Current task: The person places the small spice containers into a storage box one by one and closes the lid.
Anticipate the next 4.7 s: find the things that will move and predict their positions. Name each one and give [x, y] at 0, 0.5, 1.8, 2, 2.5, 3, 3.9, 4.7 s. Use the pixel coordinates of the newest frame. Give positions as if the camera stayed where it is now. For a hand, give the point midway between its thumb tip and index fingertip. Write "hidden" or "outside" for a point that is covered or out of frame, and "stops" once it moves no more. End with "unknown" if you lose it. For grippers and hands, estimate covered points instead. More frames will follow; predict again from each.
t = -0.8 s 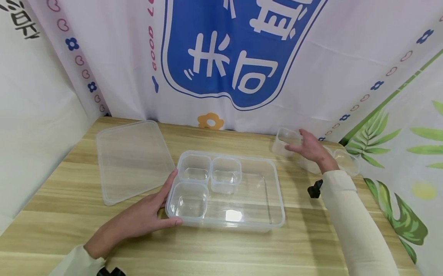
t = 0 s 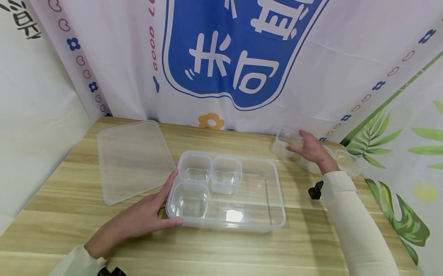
small clear plastic container: [287, 143] [288, 144] [291, 142] [291, 144] [289, 145] [277, 157] [254, 181] [247, 194]
right hand: [287, 137] [288, 137] [291, 138] [292, 139] [290, 142] [279, 154] [254, 178] [245, 190]

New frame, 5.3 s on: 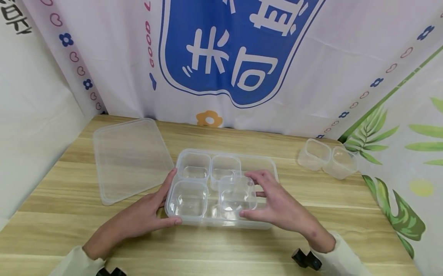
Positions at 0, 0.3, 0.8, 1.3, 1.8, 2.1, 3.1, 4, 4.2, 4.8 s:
small clear plastic container: [237, 197] [232, 199] [229, 201] [228, 201] stops
right hand: [234, 193] [231, 195] [227, 197] [227, 196] [227, 196] [227, 195] [233, 189] [298, 153] [311, 150] [342, 153]

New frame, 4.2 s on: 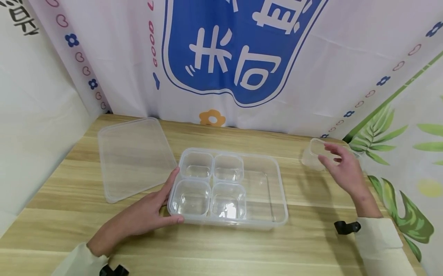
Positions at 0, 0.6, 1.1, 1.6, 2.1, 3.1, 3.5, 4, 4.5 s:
small clear plastic container: [345, 163] [345, 163] [344, 163] [345, 163] [345, 163] [358, 162] [351, 156] [333, 151] [306, 153]
right hand: [315, 150] [347, 152] [353, 155] [348, 158] [347, 158] [360, 154] [353, 151] [334, 147] [306, 150]

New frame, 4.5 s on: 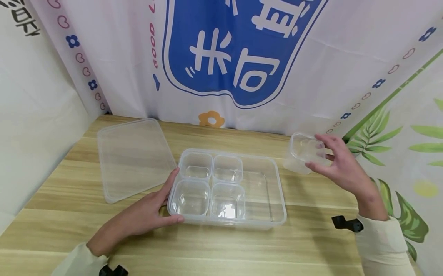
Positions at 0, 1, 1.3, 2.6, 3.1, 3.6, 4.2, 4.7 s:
small clear plastic container: [305, 153] [264, 163] [261, 168] [261, 174] stops
right hand: [304, 150] [262, 160] [258, 165] [255, 171] [256, 172] [256, 171] [256, 171] [267, 159]

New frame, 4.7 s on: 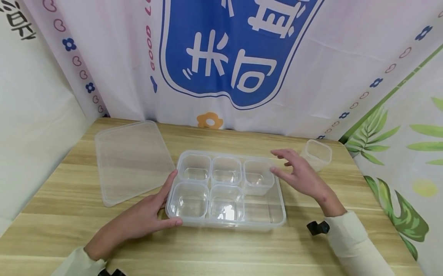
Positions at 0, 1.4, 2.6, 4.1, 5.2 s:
small clear plastic container: [316, 155] [315, 156] [315, 156] [309, 155] [286, 172]
right hand: [266, 160] [319, 147] [314, 151] [308, 151] [285, 171]

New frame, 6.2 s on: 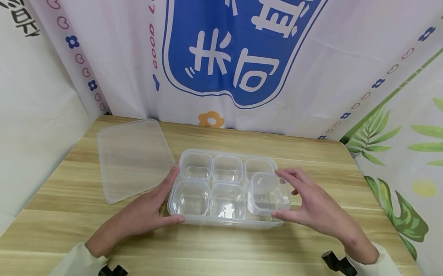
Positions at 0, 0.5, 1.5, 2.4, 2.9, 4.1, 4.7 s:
small clear plastic container: [269, 194] [267, 199] [265, 203] stops
right hand: [267, 192] [264, 197] [260, 201] [260, 202] [263, 197] [268, 196] [269, 198]

